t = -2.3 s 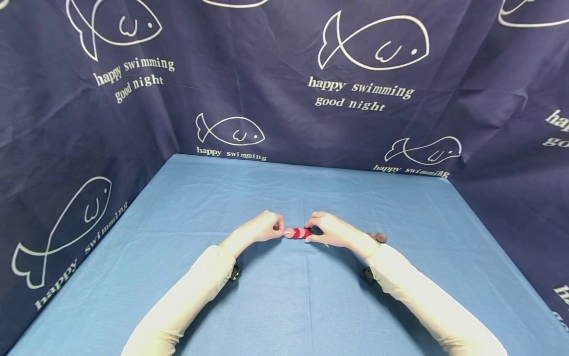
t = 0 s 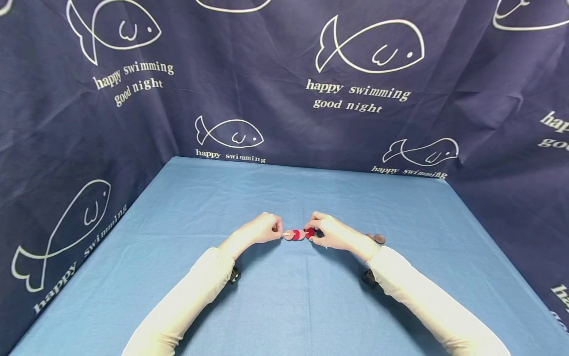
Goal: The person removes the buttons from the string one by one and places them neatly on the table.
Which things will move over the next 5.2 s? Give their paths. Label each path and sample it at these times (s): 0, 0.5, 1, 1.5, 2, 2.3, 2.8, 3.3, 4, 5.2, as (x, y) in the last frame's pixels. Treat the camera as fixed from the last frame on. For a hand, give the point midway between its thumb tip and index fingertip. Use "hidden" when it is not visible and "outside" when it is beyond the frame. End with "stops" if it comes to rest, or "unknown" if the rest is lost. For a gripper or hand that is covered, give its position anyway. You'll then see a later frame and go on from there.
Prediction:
red button: (310, 232) (311, 232) (315, 231) (318, 232) (322, 231) (323, 232) (325, 232) (327, 233) (332, 234) (336, 234)
right hand: (313, 235) (315, 235) (318, 234) (320, 235) (325, 235) (326, 235) (329, 236) (330, 237) (334, 238) (339, 239)

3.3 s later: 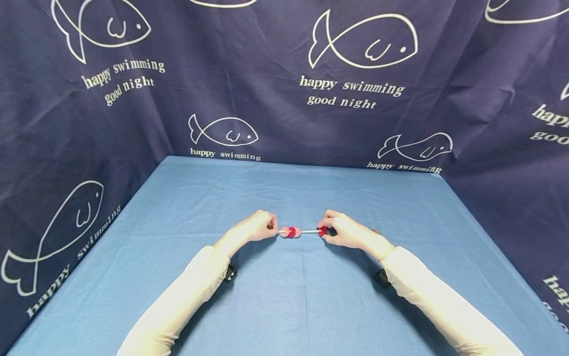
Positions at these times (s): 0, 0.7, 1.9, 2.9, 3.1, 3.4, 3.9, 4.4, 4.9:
red button: (323, 230) (327, 231) (332, 231) stops
right hand: (326, 235) (330, 235) (335, 235) stops

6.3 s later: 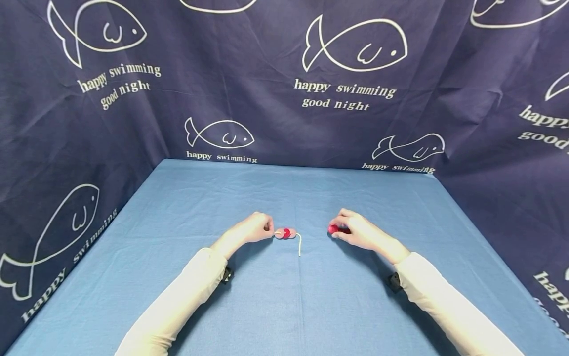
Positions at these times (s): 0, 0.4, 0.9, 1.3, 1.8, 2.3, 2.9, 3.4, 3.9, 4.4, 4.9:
red button: (333, 229) (335, 229) (338, 229) (341, 229) (343, 228) (346, 229) (351, 229) (354, 230) (357, 229) (360, 230) (366, 229)
right hand: (337, 233) (340, 231) (342, 231) (345, 231) (348, 230) (351, 230) (355, 231) (359, 231) (362, 231) (365, 231) (371, 231)

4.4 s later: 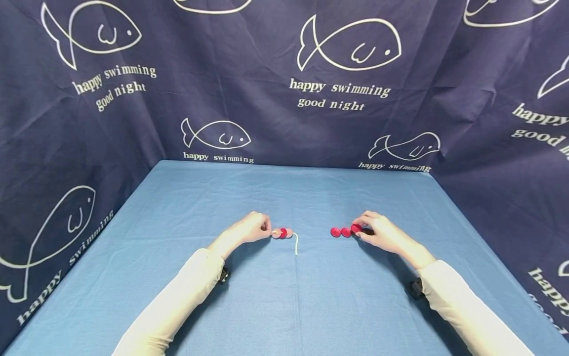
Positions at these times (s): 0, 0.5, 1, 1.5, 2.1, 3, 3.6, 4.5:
red button: (356, 228) (362, 228) (366, 229) (369, 229) (374, 230) stops
right hand: (361, 230) (367, 229) (372, 229) (375, 230) (379, 231) stops

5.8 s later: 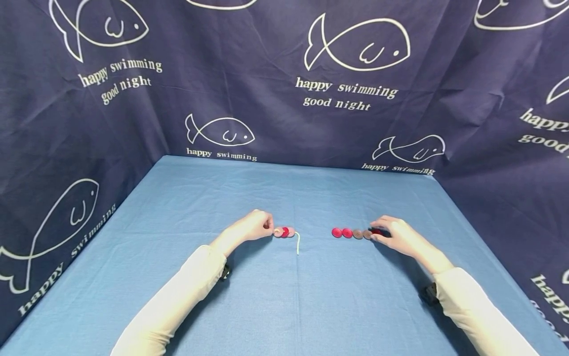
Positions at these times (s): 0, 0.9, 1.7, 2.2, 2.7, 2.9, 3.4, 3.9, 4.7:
right hand: (378, 231) (360, 227) (334, 225) (321, 227) (312, 227) (309, 228) (303, 227) (298, 227) (295, 230)

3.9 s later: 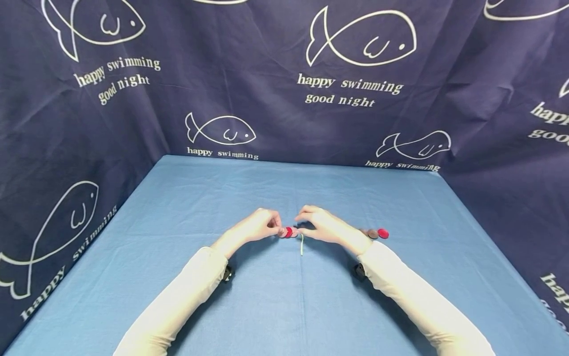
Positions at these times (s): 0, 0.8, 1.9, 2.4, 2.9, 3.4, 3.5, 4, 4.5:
right hand: (302, 227) (298, 230) (297, 238) (298, 237) (298, 234) (301, 233) (302, 233) (306, 233) (309, 234)

